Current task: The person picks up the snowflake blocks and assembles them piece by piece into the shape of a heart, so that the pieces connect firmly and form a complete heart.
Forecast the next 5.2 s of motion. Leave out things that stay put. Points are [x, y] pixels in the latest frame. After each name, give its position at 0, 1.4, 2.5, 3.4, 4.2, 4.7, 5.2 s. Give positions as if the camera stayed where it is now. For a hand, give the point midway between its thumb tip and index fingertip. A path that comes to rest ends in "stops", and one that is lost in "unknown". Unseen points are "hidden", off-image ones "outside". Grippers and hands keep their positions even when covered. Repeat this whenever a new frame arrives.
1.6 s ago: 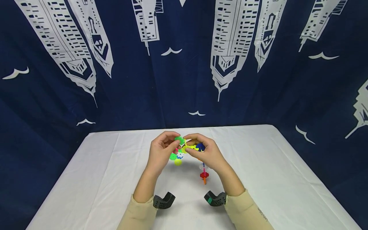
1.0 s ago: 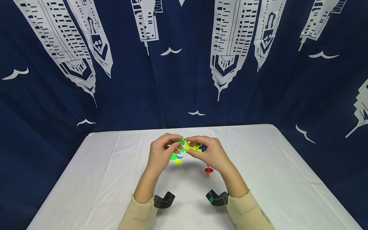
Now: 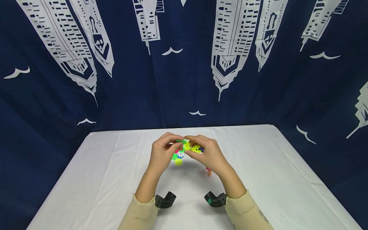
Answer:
multicolored snowflake block chain: [197, 149] [197, 149] [203, 156] [204, 155] stops
green snowflake block: [182, 142] [187, 144] [193, 138] stops
green snowflake block: [174, 157] [174, 157] [174, 157] [174, 157] [170, 155] [169, 155] [166, 154]
left hand: [188, 142] [190, 142] [181, 135] [177, 155] [173, 154] stops
right hand: [189, 146] [191, 148] [200, 139] [201, 134] stops

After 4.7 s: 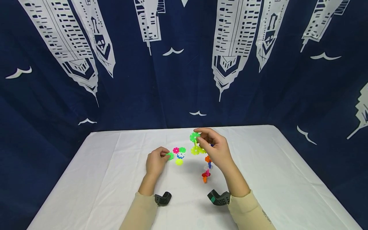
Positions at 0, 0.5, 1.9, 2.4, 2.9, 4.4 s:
green snowflake block: [170, 155] [167, 153] [188, 140] [186, 138] [188, 138] [189, 138]
left hand: [174, 154] [174, 153] [192, 140] [192, 137] [195, 137] [177, 162]

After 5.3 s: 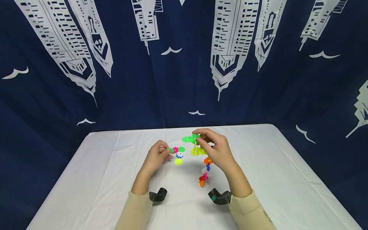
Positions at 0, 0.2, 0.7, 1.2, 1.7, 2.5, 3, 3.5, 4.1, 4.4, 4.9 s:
green snowflake block: [195, 138] [195, 138] [196, 138] [195, 139] [198, 141] [200, 140] [202, 140] [204, 139] stops
green snowflake block: [186, 139] [186, 140] [186, 140] [187, 141] [189, 141] [192, 141] [193, 139] [196, 137] stops
green snowflake block: [170, 150] [173, 142] [176, 139] [179, 139] [181, 140] [183, 139] [185, 139] [189, 137] stops
left hand: [173, 150] [176, 141] [181, 138] [184, 139] [185, 140] [189, 140] [190, 139] [179, 136] [180, 152] [182, 155] [182, 161]

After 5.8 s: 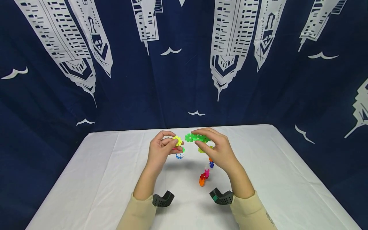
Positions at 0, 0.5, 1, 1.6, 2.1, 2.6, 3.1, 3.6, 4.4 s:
multicolored snowflake block chain: [210, 160] [212, 162] [207, 148] [205, 148] [205, 148] [207, 147] [203, 153] stops
yellow snowflake block: [178, 141] [181, 139] [181, 140] [181, 142] [181, 142] [183, 138] stops
left hand: [181, 139] [189, 140] [188, 141] [189, 142] [190, 142] [188, 137] stops

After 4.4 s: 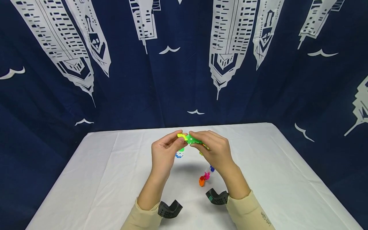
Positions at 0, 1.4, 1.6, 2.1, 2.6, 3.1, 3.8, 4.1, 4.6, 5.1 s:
multicolored snowflake block chain: [202, 153] [200, 153] [201, 152] [207, 146] [209, 145] [206, 155] [212, 159] [214, 160] [213, 162] [210, 162]
green snowflake block: [197, 141] [196, 141] [197, 139] [199, 139] [204, 141] [207, 143] [209, 143] [212, 144] [212, 142] [206, 145]
green snowflake block: [190, 139] [190, 139] [191, 138] [192, 137] [198, 140] [201, 142] [203, 142] [205, 142] [206, 140] [200, 143]
yellow snowflake block: [182, 136] [182, 136] [183, 136] [184, 135] [189, 139] [192, 143] [194, 142] [197, 142] [197, 138] [192, 142]
left hand: [188, 135] [188, 134] [189, 134] [188, 134] [194, 139] [194, 140] [179, 144] [181, 150] [183, 153] [184, 153]
right hand: [194, 140] [194, 139] [195, 138] [196, 138] [195, 141] [196, 144] [199, 142] [201, 144] [201, 139] [196, 144]

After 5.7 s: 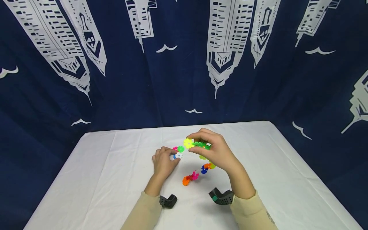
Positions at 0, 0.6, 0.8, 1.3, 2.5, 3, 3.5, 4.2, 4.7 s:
white snowflake block: [179, 155] [180, 158] [178, 158] [171, 141] [184, 144] [184, 145] [182, 142] stops
left hand: [182, 156] [186, 159] [185, 158] [176, 139] [187, 146] [187, 147] [184, 142] [184, 142] [179, 139]

